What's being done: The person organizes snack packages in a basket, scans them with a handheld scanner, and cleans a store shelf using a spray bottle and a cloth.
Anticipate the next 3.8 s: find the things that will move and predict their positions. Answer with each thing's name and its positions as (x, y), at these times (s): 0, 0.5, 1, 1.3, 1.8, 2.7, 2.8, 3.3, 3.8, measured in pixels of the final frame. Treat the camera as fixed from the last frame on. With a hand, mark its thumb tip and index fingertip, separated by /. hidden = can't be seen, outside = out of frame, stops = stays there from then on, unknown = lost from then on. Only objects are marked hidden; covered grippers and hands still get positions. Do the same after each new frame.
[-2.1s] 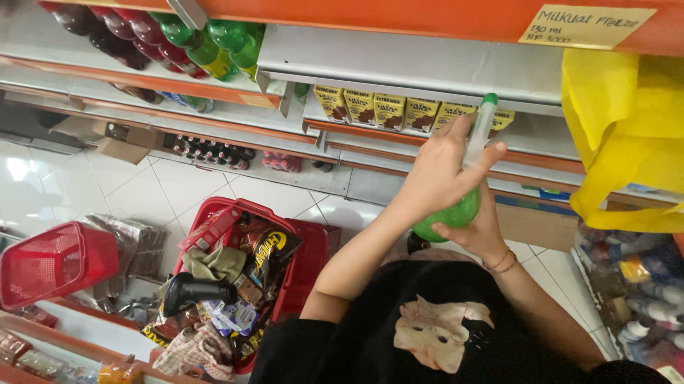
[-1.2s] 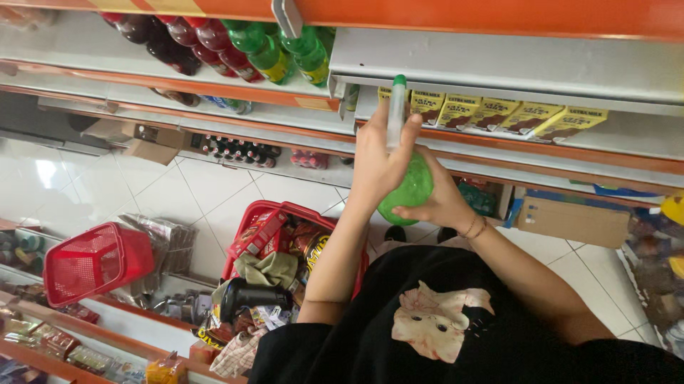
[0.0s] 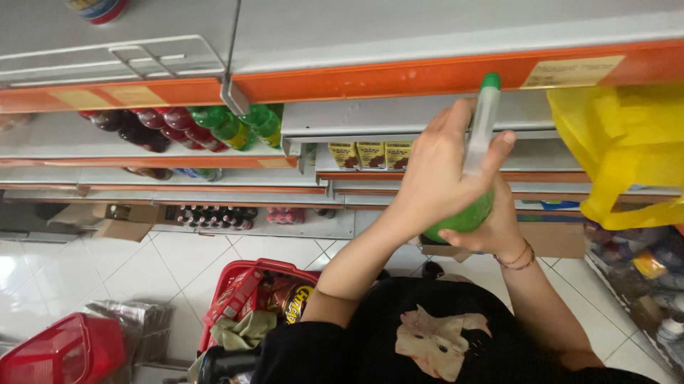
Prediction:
green spray bottle: (466, 201) (584, 215) (471, 239) (391, 321) outside outside outside outside outside
olive green cloth: (244, 331) (244, 331) (244, 331) (244, 331) (244, 331) (242, 316) (241, 313) (246, 291) (267, 283)
left hand: (512, 138)/(483, 117) (683, 160)/(633, 124) (494, 253)/(453, 199) (400, 314)/(367, 289) outside (228, 376)/outside (230, 373)/outside (234, 371)/(208, 383) outside
right hand: (444, 232)/(460, 163) (540, 240)/(565, 180) (459, 281)/(461, 223) (401, 318)/(383, 285) (262, 329)/(242, 310) (264, 300)/(259, 293) (269, 298)/(261, 290) (277, 271)/(268, 255) (297, 259)/(286, 253)

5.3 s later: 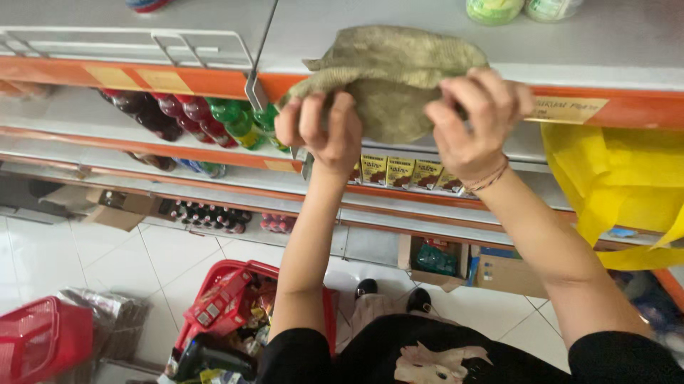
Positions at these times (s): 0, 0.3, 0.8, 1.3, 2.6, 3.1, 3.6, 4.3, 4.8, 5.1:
olive green cloth: (390, 83) (387, 74) (501, 88) (654, 90) (358, 67) (435, 131) (677, 114) (422, 96) (324, 82) (350, 140)
left hand: (334, 96)/(338, 96) (387, 123)/(370, 81) (481, 118)/(492, 78) (634, 106)/(656, 67) (345, 112)/(338, 77) (424, 149)/(438, 131) (629, 126)/outside (391, 124)/(401, 110) (302, 131)/(303, 109) (332, 176)/(334, 155)
right hand: (428, 99)/(426, 96) (394, 116)/(391, 78) (516, 130)/(521, 93) (650, 132)/outside (372, 93)/(367, 72) (461, 157)/(454, 144) (674, 162)/outside (429, 142)/(421, 124) (337, 130)/(323, 111) (358, 178)/(344, 159)

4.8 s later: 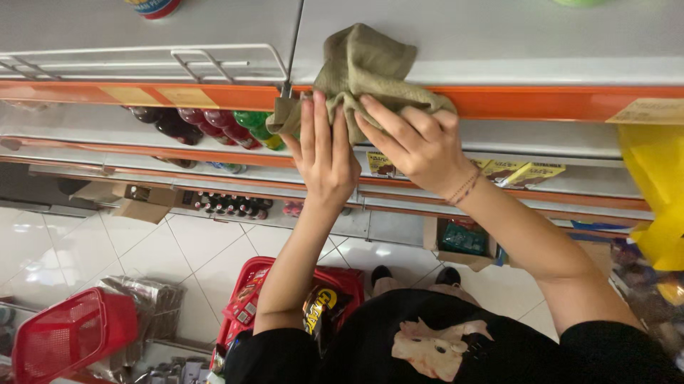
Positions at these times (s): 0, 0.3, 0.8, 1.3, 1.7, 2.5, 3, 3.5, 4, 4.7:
olive green cloth: (363, 83) (387, 140) (399, 145) (457, 149) (576, 164) (373, 140) (403, 150) (531, 158) (550, 148) (351, 178)
left hand: (336, 135)/(336, 111) (366, 176)/(368, 154) (396, 164)/(406, 129) (447, 161)/(458, 135) (567, 173)/(591, 141) (351, 156)/(353, 127) (388, 173)/(398, 151) (499, 179)/(531, 157) (511, 177)/(541, 168) (346, 190)/(340, 162)
right hand: (379, 137)/(363, 117) (398, 183)/(383, 163) (417, 168)/(400, 150) (468, 173)/(456, 162) (579, 181)/(575, 175) (372, 163)/(361, 151) (420, 170)/(407, 160) (539, 180)/(530, 175) (533, 183)/(526, 178) (372, 172)/(350, 171)

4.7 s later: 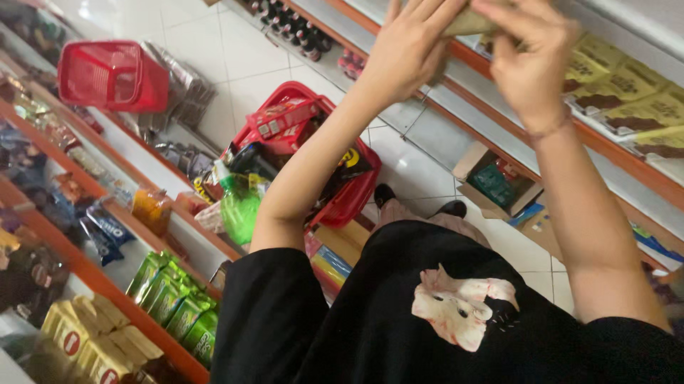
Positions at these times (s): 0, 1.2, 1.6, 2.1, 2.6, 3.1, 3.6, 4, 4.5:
green spray bottle: (239, 208) (239, 208) (239, 208) (240, 223) (239, 232) (235, 238) (230, 221) stops
olive green cloth: (468, 21) (312, 175) (293, 167) stops
red and white checkered cloth: (211, 218) (211, 218) (228, 214) (233, 213) (169, 276) (187, 271) (165, 268) (254, 168) (444, 148)
left hand: (444, 43)/outside (219, 221)/(209, 216) (243, 218)/(210, 234) (245, 216)/(240, 219) (172, 281)/(163, 283) (189, 274)/(188, 279) (171, 275)/(162, 280) (200, 199)/(209, 193) (366, 167)/(410, 103)
right hand: (501, 27)/(478, 6) (305, 164)/(296, 151) (253, 202)/(232, 184) (247, 238)/(225, 221) (247, 246)/(225, 226) (239, 242)/(212, 228) (199, 265)/(174, 218) (282, 152)/(274, 126) (469, 167)/(471, 122)

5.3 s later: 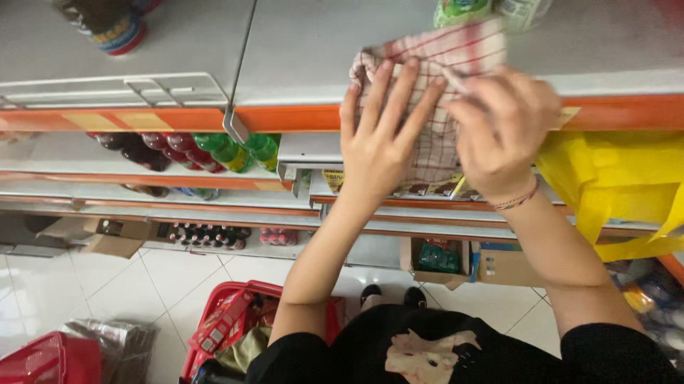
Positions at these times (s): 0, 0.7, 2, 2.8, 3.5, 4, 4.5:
red and white checkered cloth: (433, 91) (492, 97) (329, 106) (447, 122) (525, 112) (307, 112) (326, 162)
left hand: (410, 119)/(431, 83) (487, 120)/(502, 93) (324, 118)/(324, 97) (436, 152)/(449, 129) (510, 150)/(526, 121) (317, 131)/(304, 115) (320, 187)/(316, 178)
right hand: (452, 106)/(450, 93) (526, 124)/(519, 101) (347, 122)/(336, 99) (461, 138)/(470, 125) (522, 135)/(565, 119) (331, 133)/(318, 115) (332, 189)/(320, 171)

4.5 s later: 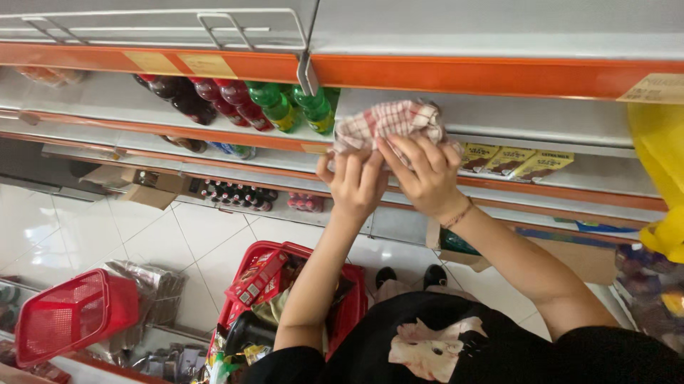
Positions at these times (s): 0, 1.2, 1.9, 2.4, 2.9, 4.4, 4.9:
red and white checkered cloth: (390, 128) (567, 133) (387, 115) (377, 156) (336, 308) (221, 349) (226, 346)
black handheld barcode scanner: (248, 330) (248, 330) (248, 330) (248, 330) (248, 330) (256, 307) (273, 344)
left hand: (379, 154)/(377, 145) (543, 159)/(570, 137) (373, 130)/(380, 103) (400, 182)/(370, 147) (367, 307)/(362, 299) (267, 319)/(234, 310) (284, 348)/(267, 324)
right hand: (392, 159)/(383, 137) (573, 156)/(585, 125) (393, 118)/(395, 95) (388, 154)/(386, 128) (393, 248)/(380, 243) (264, 310)/(250, 284) (277, 324)/(278, 336)

